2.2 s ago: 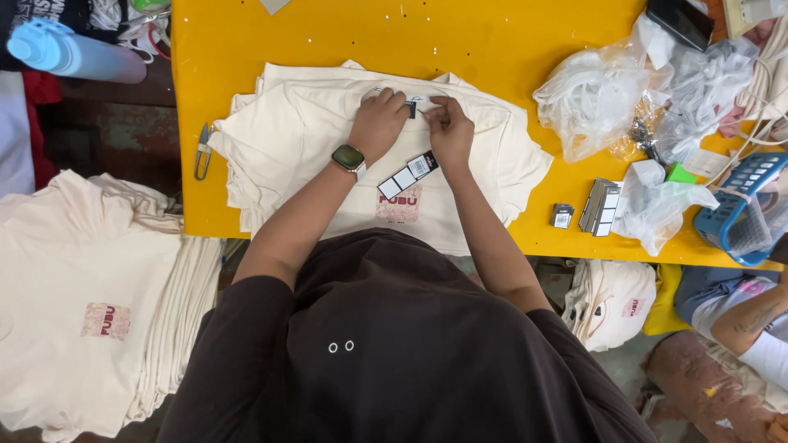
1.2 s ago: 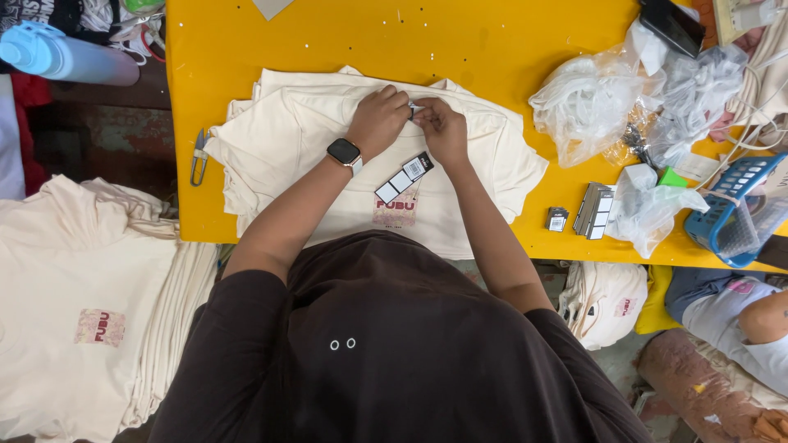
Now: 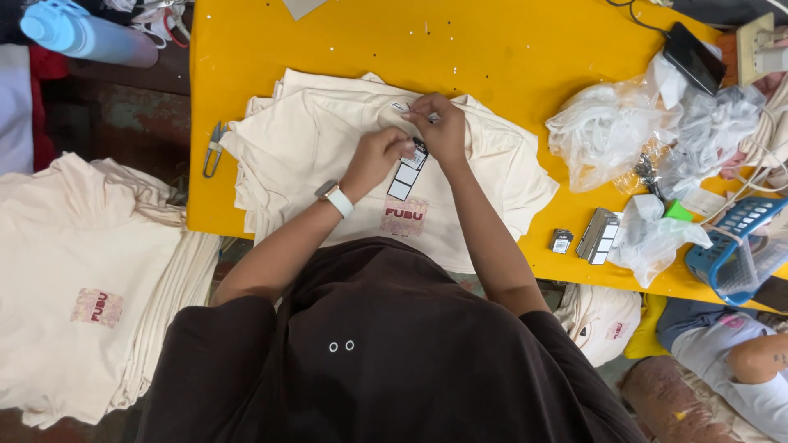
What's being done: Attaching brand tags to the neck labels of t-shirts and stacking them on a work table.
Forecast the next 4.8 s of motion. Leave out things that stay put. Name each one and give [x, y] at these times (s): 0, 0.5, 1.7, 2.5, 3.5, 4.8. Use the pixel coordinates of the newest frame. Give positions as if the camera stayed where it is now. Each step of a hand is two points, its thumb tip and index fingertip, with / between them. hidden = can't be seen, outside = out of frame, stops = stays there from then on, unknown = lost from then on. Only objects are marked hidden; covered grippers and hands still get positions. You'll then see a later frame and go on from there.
cream FUBU t-shirt: [396, 185] [396, 185] [397, 185] [399, 348] outside [127, 289]
left hand: [412, 143]/[413, 145] [400, 124]/[408, 128] [312, 166]/[315, 164] [246, 324]/[236, 323] outside [453, 291]/[455, 278]
right hand: [403, 114]/[410, 108] [414, 119]/[412, 119] [518, 235]/[521, 240] [606, 315]/[621, 310] outside [551, 246]/[565, 249]

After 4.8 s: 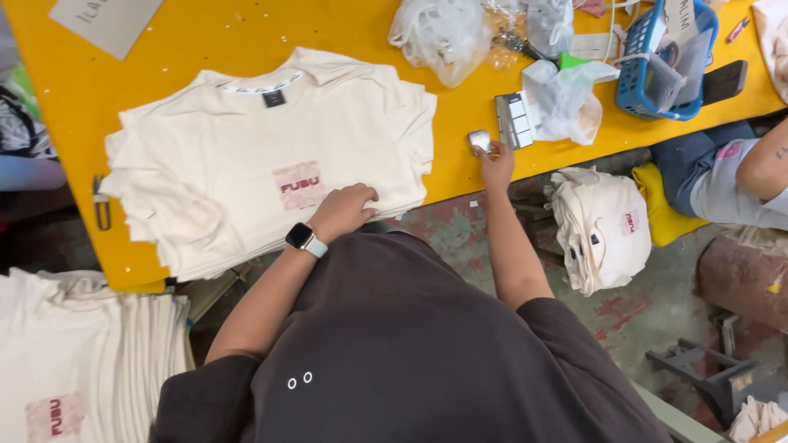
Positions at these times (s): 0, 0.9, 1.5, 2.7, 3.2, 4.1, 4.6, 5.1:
black and white hang tag set: [479, 141] [465, 132] [455, 137] [436, 77] [393, 100] [396, 95] [353, 119] [285, 143]
left hand: [375, 212]/[374, 202] [460, 132]/[458, 132] [451, 135]/[449, 133] [432, 57]/[425, 52] [386, 83]/[377, 78] [392, 81]/[383, 79] [345, 101]/[334, 98] [277, 121]/[267, 118]
right hand: [475, 146]/[492, 144] [509, 114]/[511, 117] [522, 118]/[531, 116] [587, 41]/[586, 56] [577, 41]/[583, 46] outside [449, 17]/[447, 15] [289, 112]/[281, 111]

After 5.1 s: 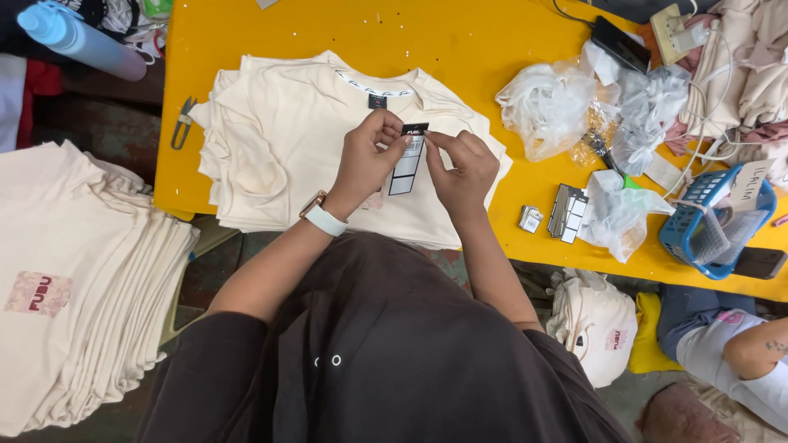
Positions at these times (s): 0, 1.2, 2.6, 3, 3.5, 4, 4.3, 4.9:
cream FUBU t-shirt: [345, 160] [345, 160] [345, 160] [345, 160] [361, 163] [358, 163] stops
black and white hang tag set: [408, 160] [396, 157] [348, 139] [367, 162] [370, 169] [370, 169] [369, 166] [372, 154]
left hand: [407, 137]/[402, 130] [397, 135]/[392, 127] [380, 151]/[384, 155] [366, 148]/[367, 139] [376, 103]/[374, 107] [379, 105]/[377, 110] [372, 134]/[379, 135] [377, 150]/[383, 151]
right hand: [429, 138]/[425, 136] [404, 123]/[406, 123] [398, 147]/[394, 142] [412, 104]/[415, 104] [402, 116]/[401, 101] [394, 115]/[389, 92] [393, 118]/[398, 99] [363, 102]/[364, 98]

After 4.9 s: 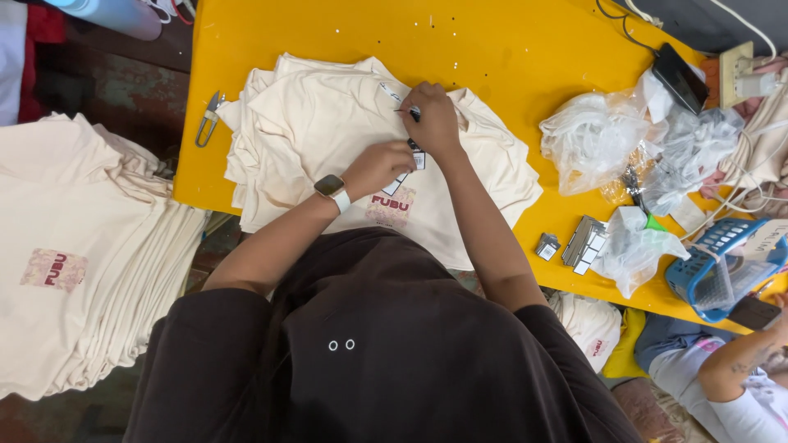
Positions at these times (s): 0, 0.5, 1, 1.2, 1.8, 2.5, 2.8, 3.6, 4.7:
cream FUBU t-shirt: [382, 170] [382, 170] [382, 170] [382, 170] [383, 172] [198, 345] outside [7, 286] [60, 244]
left hand: [409, 167]/[415, 170] [396, 124]/[397, 118] [393, 130]/[394, 125] [389, 138]/[391, 131] [300, 218]/[286, 207] outside outside [27, 324]/[9, 312] [526, 271]/[521, 263]
right hand: [401, 114]/[404, 110] [404, 116]/[401, 117] [398, 119]/[395, 127] [391, 122]/[394, 133] [479, 262]/[480, 266] [292, 224]/[274, 206] outside [284, 287]/[288, 277] [542, 276]/[538, 277]

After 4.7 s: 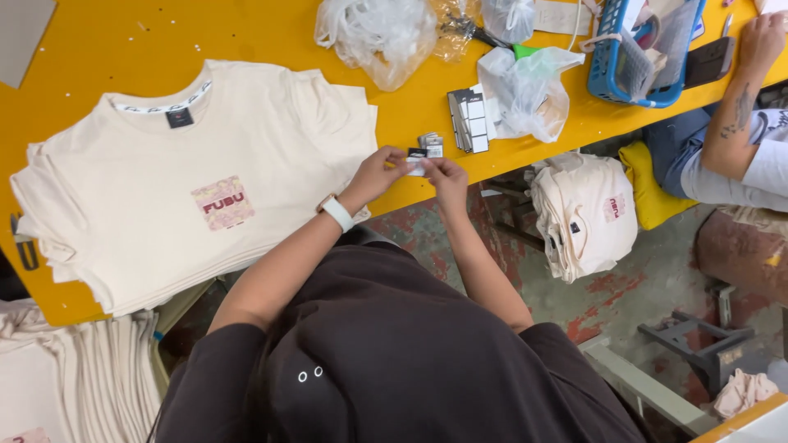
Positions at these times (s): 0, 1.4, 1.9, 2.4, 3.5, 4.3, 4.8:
black and white hang tag set: [416, 161] [389, 104] [334, 99] [267, 160] [188, 182] [174, 159] [179, 190]
left hand: [404, 164]/[400, 161] [383, 85]/[371, 73] [326, 81]/[313, 82] [257, 146]/[249, 143] [173, 192]/[179, 193] [165, 155]/[162, 152] [174, 170]/[158, 171]
right hand: [424, 158]/[424, 163] outside outside [277, 135]/[274, 143] [203, 175]/[196, 165] [259, 158]/[261, 157] [279, 241]/[271, 234]

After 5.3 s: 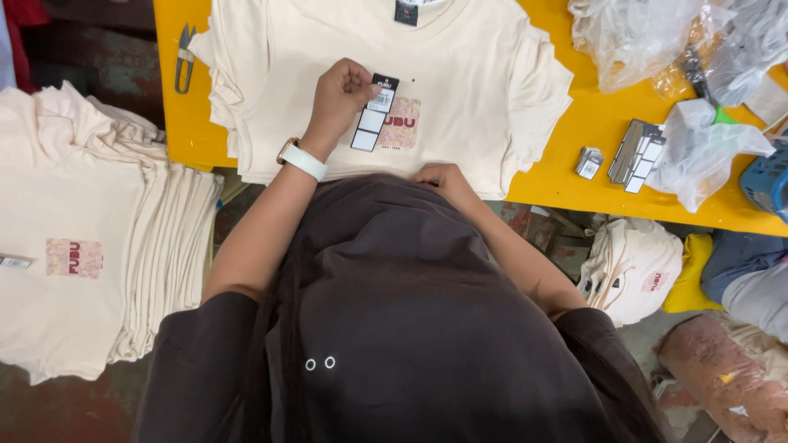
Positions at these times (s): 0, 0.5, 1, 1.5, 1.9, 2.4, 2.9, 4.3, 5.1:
black and white hang tag set: [374, 113] [389, 105] [403, 77] [408, 85] [412, 97] [412, 92] [415, 90] [414, 47] [389, 56]
left hand: [379, 90]/[370, 83] [394, 86]/[392, 80] [395, 83]/[399, 83] [404, 81]/[407, 75] [395, 29]/[396, 27] [396, 16]/[396, 20] [399, 19]/[399, 20] [430, 74]/[434, 74] [376, 3]/[379, 4]
right hand: [411, 183]/[406, 184] [419, 95]/[417, 100] [416, 81]/[412, 80] [421, 40]/[416, 41] [429, 23]/[423, 12] [419, 21]/[420, 21] [424, 26]/[417, 12] outside outside

